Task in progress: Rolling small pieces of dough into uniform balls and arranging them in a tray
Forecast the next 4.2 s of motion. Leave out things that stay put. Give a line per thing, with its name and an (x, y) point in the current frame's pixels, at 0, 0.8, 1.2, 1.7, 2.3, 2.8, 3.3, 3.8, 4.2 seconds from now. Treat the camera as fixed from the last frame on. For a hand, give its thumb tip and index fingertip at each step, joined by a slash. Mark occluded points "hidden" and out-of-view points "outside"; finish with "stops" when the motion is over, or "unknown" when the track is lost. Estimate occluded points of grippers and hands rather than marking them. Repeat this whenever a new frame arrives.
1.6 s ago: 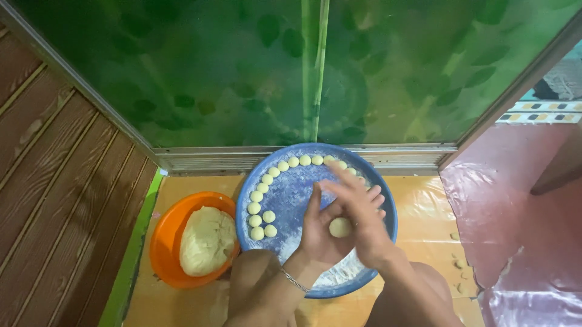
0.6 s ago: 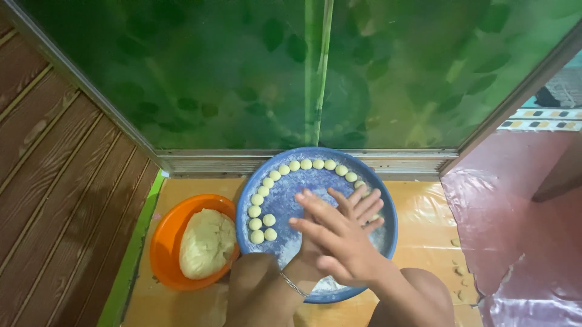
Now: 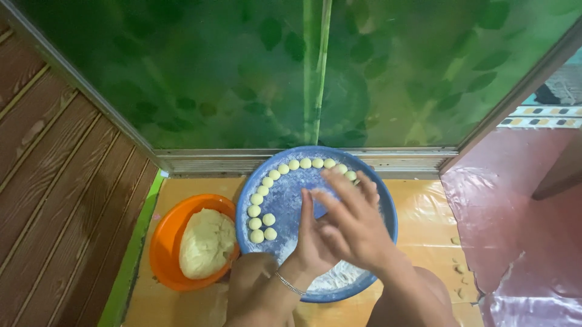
small round dough ball: hidden (341, 236) (354, 242) (333, 231) (312, 220) (279, 217) (272, 208) (264, 203) (263, 201)
left hand: (304, 191)/(362, 189) (306, 188)/(368, 189) (332, 197)/(375, 194) (336, 216)/(363, 190) (267, 181)/(334, 166) (235, 185)/(288, 151) (227, 174)/(271, 157) (149, 182)/(195, 159) (144, 185)/(191, 160)
right hand: (322, 229)/(313, 193) (408, 219)/(352, 178) (371, 236)/(332, 192) (341, 231)/(321, 191) (366, 228)/(344, 192) (304, 224)/(293, 205) (292, 207)/(291, 195) (276, 201)/(274, 197) (277, 197)/(273, 196)

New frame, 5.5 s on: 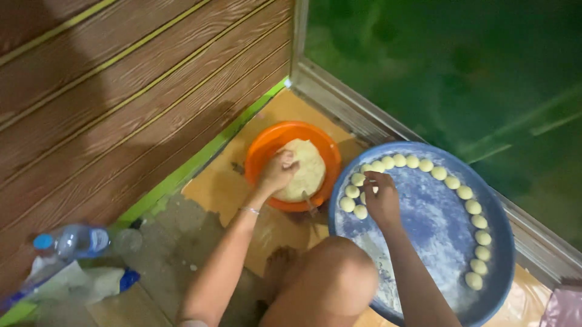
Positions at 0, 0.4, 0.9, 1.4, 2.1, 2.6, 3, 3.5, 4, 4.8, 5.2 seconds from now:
small metal knife: (309, 203) (311, 199) (315, 192) (321, 172) (322, 182) (314, 189) (315, 191) (312, 187) (309, 184) (306, 185) (313, 179)
left hand: (302, 166)/(296, 153) (301, 191)/(301, 181) (307, 171)/(309, 164) (300, 150)/(309, 152) (324, 159)/(330, 155) (319, 143)/(319, 136) (301, 160)/(301, 147) (294, 168)/(293, 165) (300, 166)/(301, 167) (304, 148)/(301, 166) (292, 156)/(297, 161)
right hand: (366, 184)/(365, 177) (300, 209)/(311, 201) (320, 201)/(315, 197) (328, 184)/(321, 179) (326, 183)/(318, 178) (314, 197)/(312, 202) (318, 198)/(318, 200) (317, 193)/(309, 197) (314, 199)/(307, 201) (313, 194)/(310, 195) (318, 191)/(311, 191)

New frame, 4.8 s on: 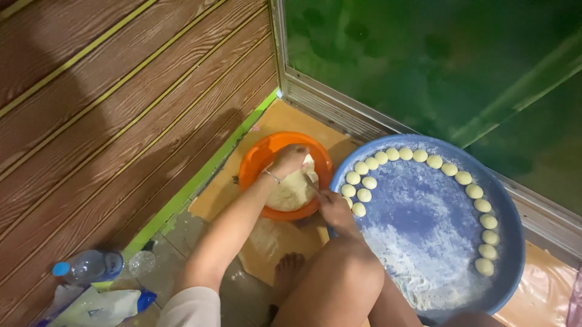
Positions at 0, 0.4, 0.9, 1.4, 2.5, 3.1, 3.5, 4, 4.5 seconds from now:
small pale dough piece: hidden hidden hidden (311, 139) hidden (550, 254) (567, 259) outside outside
left hand: (308, 148)/(306, 166) (297, 157)/(303, 162) (311, 174)/(308, 169) (318, 125)/(317, 132) (467, 192)/(456, 162) (497, 207)/(581, 250) (527, 235)/outside (513, 214)/outside (507, 218)/outside
right hand: (319, 195)/(316, 195) (324, 191)/(317, 191) (326, 192)/(319, 191) (326, 192)/(321, 194) (528, 163)/(478, 139) outside/(572, 188) outside outside outside

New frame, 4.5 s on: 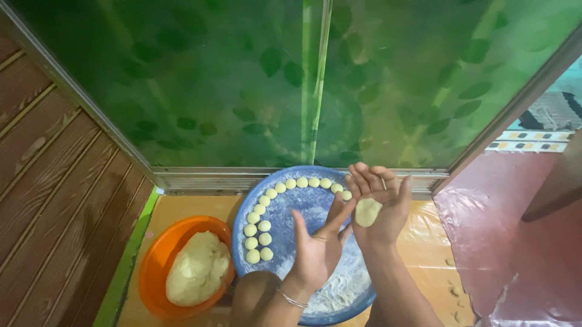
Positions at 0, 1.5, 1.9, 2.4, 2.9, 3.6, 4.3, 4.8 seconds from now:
small pale dough piece: (367, 212) (365, 213) (336, 224) hidden hidden (324, 213) (340, 204) (397, 182)
left hand: (297, 216)/(356, 203) (333, 216)/(347, 225) (306, 207)/(332, 193) (259, 208)/(309, 185) (263, 218)/(303, 188) (317, 207)/(325, 202) (321, 215)/(324, 210) (233, 226)/(236, 221)
right hand: (406, 177)/(375, 173) (398, 178)/(364, 188) (339, 204)/(322, 196) (294, 234)/(279, 204) (285, 258)/(267, 224) (325, 228)/(323, 199) (334, 206)/(332, 198) (416, 173)/(401, 165)

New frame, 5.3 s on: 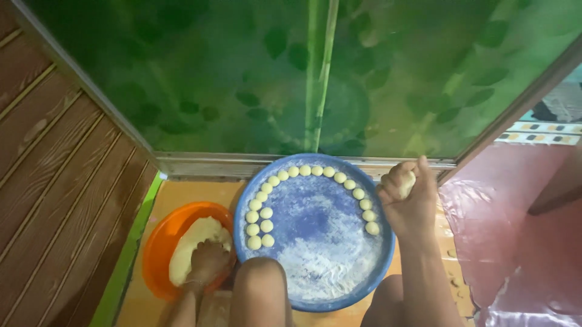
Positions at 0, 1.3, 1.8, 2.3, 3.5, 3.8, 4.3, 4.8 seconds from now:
small pale dough piece: (406, 183) hidden hidden (350, 207) (337, 194) (336, 196) (335, 198) (328, 200)
left hand: (229, 253)/(220, 253) (294, 185)/(345, 178) (294, 186)/(352, 179) (352, 211)/(363, 191) (336, 194)/(332, 181) (337, 193)/(329, 171) (335, 192)/(332, 178) (334, 195)/(337, 195)
right hand: (422, 163)/(405, 171) (322, 208)/(312, 176) (339, 213)/(325, 177) (376, 174)/(372, 151) (348, 183)/(338, 206) (341, 188)/(336, 213) (344, 186)/(340, 222) (337, 194)/(337, 214)

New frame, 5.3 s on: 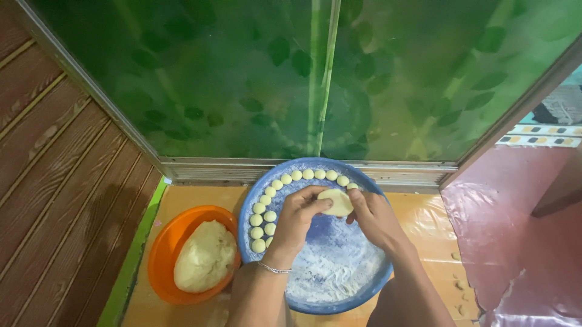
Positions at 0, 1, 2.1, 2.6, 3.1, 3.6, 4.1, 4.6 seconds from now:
small pale dough piece: (336, 203) (330, 197) (331, 206) (330, 208) (340, 210) (324, 206) (328, 199) (338, 199)
left hand: (335, 201)/(335, 195) (333, 197)/(334, 194) (327, 189)/(335, 197) (322, 186)/(327, 193) (333, 194)/(335, 197) (330, 192)/(326, 195) (335, 199)/(322, 178) (338, 201)/(325, 181)
right hand: (352, 189)/(343, 224) (344, 188)/(346, 226) (341, 192)/(337, 222) (339, 193)/(340, 219) (346, 190)/(350, 218) (335, 195)/(333, 219) (342, 189)/(340, 207) (347, 187)/(343, 196)

